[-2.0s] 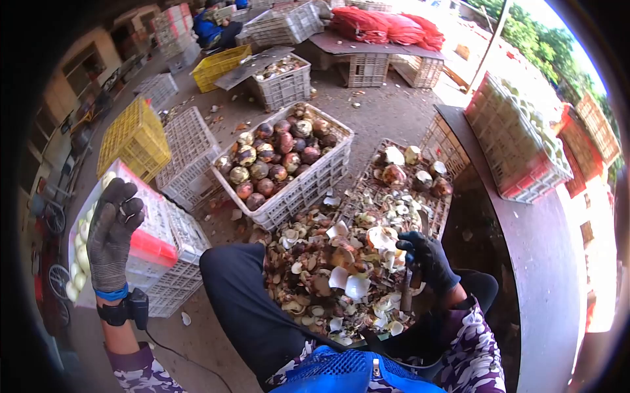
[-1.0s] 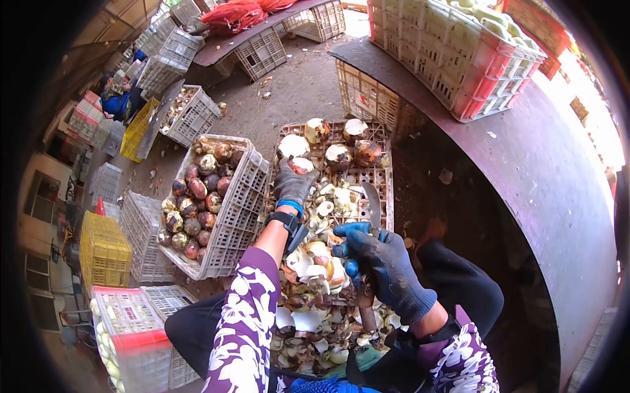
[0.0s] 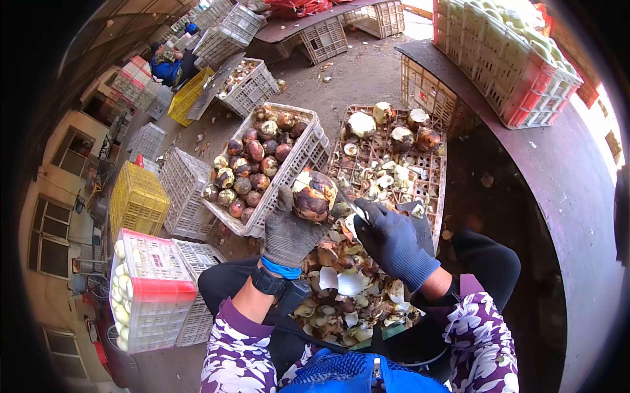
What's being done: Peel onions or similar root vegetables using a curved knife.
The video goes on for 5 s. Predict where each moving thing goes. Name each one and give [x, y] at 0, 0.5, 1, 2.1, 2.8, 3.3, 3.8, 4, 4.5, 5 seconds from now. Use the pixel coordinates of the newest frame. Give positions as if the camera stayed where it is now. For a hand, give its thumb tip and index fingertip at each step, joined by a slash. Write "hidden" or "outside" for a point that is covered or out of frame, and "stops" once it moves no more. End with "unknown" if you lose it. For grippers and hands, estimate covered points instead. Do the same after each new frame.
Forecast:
curved peeling knife: [355, 210] [336, 220] [340, 218] [353, 221] [350, 212] [372, 182] [374, 185] [375, 182] [380, 189] [349, 208]
reddish-skinned onion: [313, 196] [308, 202] [311, 205] [314, 221] [321, 219] [323, 225] [322, 219] [320, 220] [305, 217] [323, 224]
left hand: [281, 188]/[314, 175] [281, 202]/[303, 186] [297, 207]/[308, 190] [297, 215]/[314, 206] [320, 224]/[320, 202] [317, 232]/[326, 206] [296, 209]/[324, 200] [303, 212]/[323, 198] [278, 212]/[306, 196] [320, 231]/[321, 198]
right hand: [359, 228]/[360, 203] [351, 238]/[350, 210] [349, 239]/[353, 223] [355, 247]/[355, 251] [348, 225]/[344, 201] [358, 207]/[353, 202] [355, 211]/[348, 205] [356, 210]/[350, 205] [372, 206]/[373, 202] [343, 233]/[342, 203]

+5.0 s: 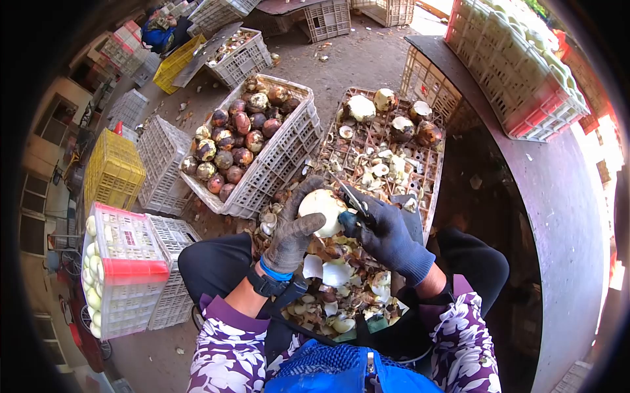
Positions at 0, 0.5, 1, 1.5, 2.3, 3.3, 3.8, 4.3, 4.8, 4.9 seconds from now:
curved peeling knife: [353, 197] [362, 189] [376, 179] [419, 158] [338, 215] [356, 208] [361, 198] [369, 201] [362, 207] [359, 208]
reddish-skinned onion: [322, 212] [329, 223] [327, 204] [315, 201] [312, 196] [317, 204] [324, 206] [329, 213] [329, 201] [328, 202]
left hand: [320, 220]/[321, 182] [336, 235]/[324, 185] [304, 194]/[316, 179] [292, 195]/[313, 179] [301, 197]/[306, 171] [318, 209]/[309, 172] [324, 208]/[311, 177] [334, 223]/[319, 179] [335, 213]/[322, 180] [335, 215]/[323, 182]
right hand: [345, 224]/[345, 191] [355, 222]/[350, 200] [355, 212]/[355, 194] [387, 178]/[380, 182] [353, 232]/[357, 200] [352, 230]/[350, 245] [349, 213]/[351, 195] [354, 216]/[353, 200] [350, 221]/[349, 207] [347, 223]/[346, 210]

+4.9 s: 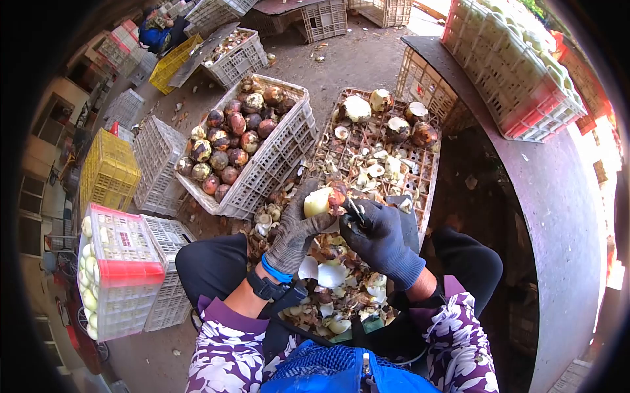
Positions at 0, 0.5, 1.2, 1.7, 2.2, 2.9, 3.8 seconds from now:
curved peeling knife: [354, 209] [383, 175] [336, 204] [326, 214] [331, 204] [339, 202] [348, 223]
reddish-skinned onion: [323, 203] [317, 212] [301, 193] [297, 185] [298, 184] [311, 184] [312, 206]
left hand: [330, 216]/[318, 183] [316, 220]/[315, 181] [294, 189]/[305, 174] [282, 180]/[296, 170] [284, 178]/[300, 171] [322, 192]/[302, 169] [327, 222]/[305, 186]
right hand: [342, 224]/[341, 211] [363, 203]/[355, 211] [345, 223]/[349, 201] [336, 231]/[340, 203] [342, 221]/[348, 190] [342, 222]/[348, 219] [348, 240]/[342, 244]

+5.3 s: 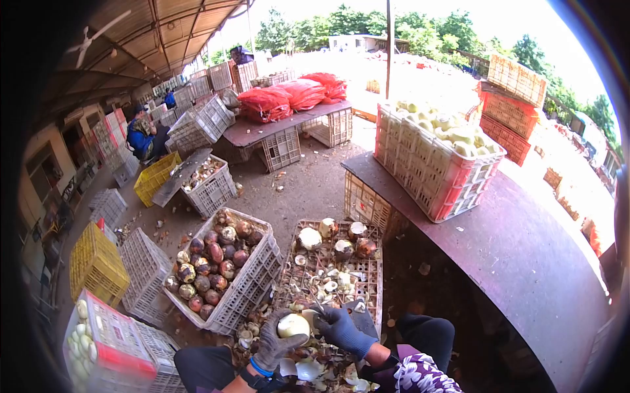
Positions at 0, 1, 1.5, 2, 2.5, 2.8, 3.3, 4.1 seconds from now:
curved peeling knife: [317, 304] [325, 290] [339, 289] [308, 336] [327, 294] [306, 301] [311, 318] [334, 296]
reddish-skinned onion: [293, 328] [285, 320] [268, 310] [260, 306] [267, 310] [284, 318] [291, 325] [295, 326]
left hand: [305, 338]/[291, 314] [286, 321]/[286, 306] [264, 312]/[265, 298] [254, 308]/[255, 294] [267, 315]/[264, 294] [294, 332]/[280, 301] [304, 341]/[286, 305] [294, 335]/[290, 306]
right hand: [310, 322]/[305, 311] [314, 314]/[307, 306] [329, 310]/[324, 311] [310, 349]/[306, 351] [310, 316]/[307, 309] [300, 322]/[297, 316] [309, 333]/[303, 310] [328, 315]/[322, 305]

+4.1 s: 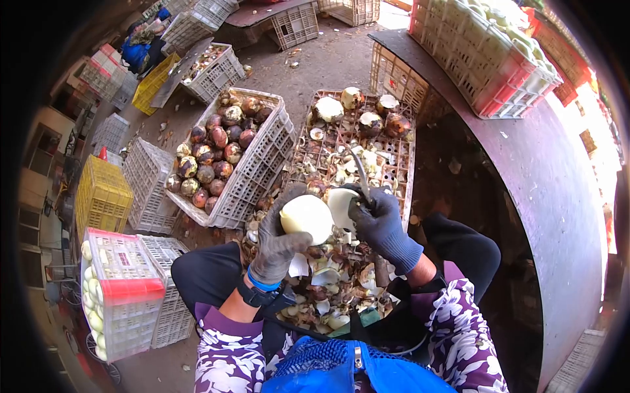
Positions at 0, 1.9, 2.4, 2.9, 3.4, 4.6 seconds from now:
curved peeling knife: [361, 179] hidden [427, 162] [453, 148] [427, 149] [331, 166]
reddish-skinned onion: [306, 220] [93, 341] hidden hidden hidden hidden
large brown and white onion: [328, 110] [328, 110] [328, 110] [331, 110] [337, 118] [303, 200]
left hand: [305, 234]/[302, 190] [90, 338]/[90, 333] [148, 179]/[157, 149] [329, 108]/[314, 94] [339, 129]/[333, 108] [306, 208]/[308, 171]
right hand: [352, 205]/[345, 191] [365, 205]/[362, 200] [405, 168]/[395, 167] [440, 153]/[422, 155] [412, 159]/[401, 159] [322, 195]/[316, 183]

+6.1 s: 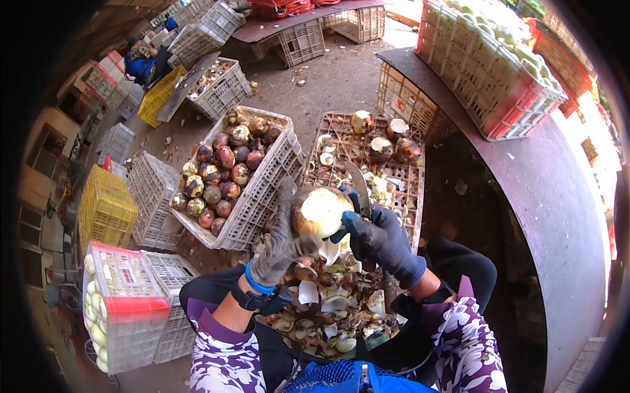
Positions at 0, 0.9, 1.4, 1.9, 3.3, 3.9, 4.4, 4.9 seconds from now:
curved peeling knife: [360, 192] [354, 219] [370, 200] [371, 201] [342, 210] [340, 203] [351, 214] [355, 224]
large brown and white onion: [321, 212] [322, 231] [317, 230] [317, 209] [302, 200] [321, 206] [327, 220] [319, 227]
left hand: [316, 248]/[296, 181] [327, 238]/[315, 203] [316, 234]/[313, 201] [303, 213]/[306, 196] [304, 203]/[299, 185] [331, 217]/[310, 187] [338, 233]/[320, 200] [319, 230]/[319, 205]
right hand: [349, 210]/[342, 224] [350, 245]/[347, 204] [355, 231]/[349, 217] [349, 224]/[345, 218] [325, 238]/[331, 218] [340, 234]/[353, 190] [348, 236]/[349, 201] [358, 248]/[350, 234]

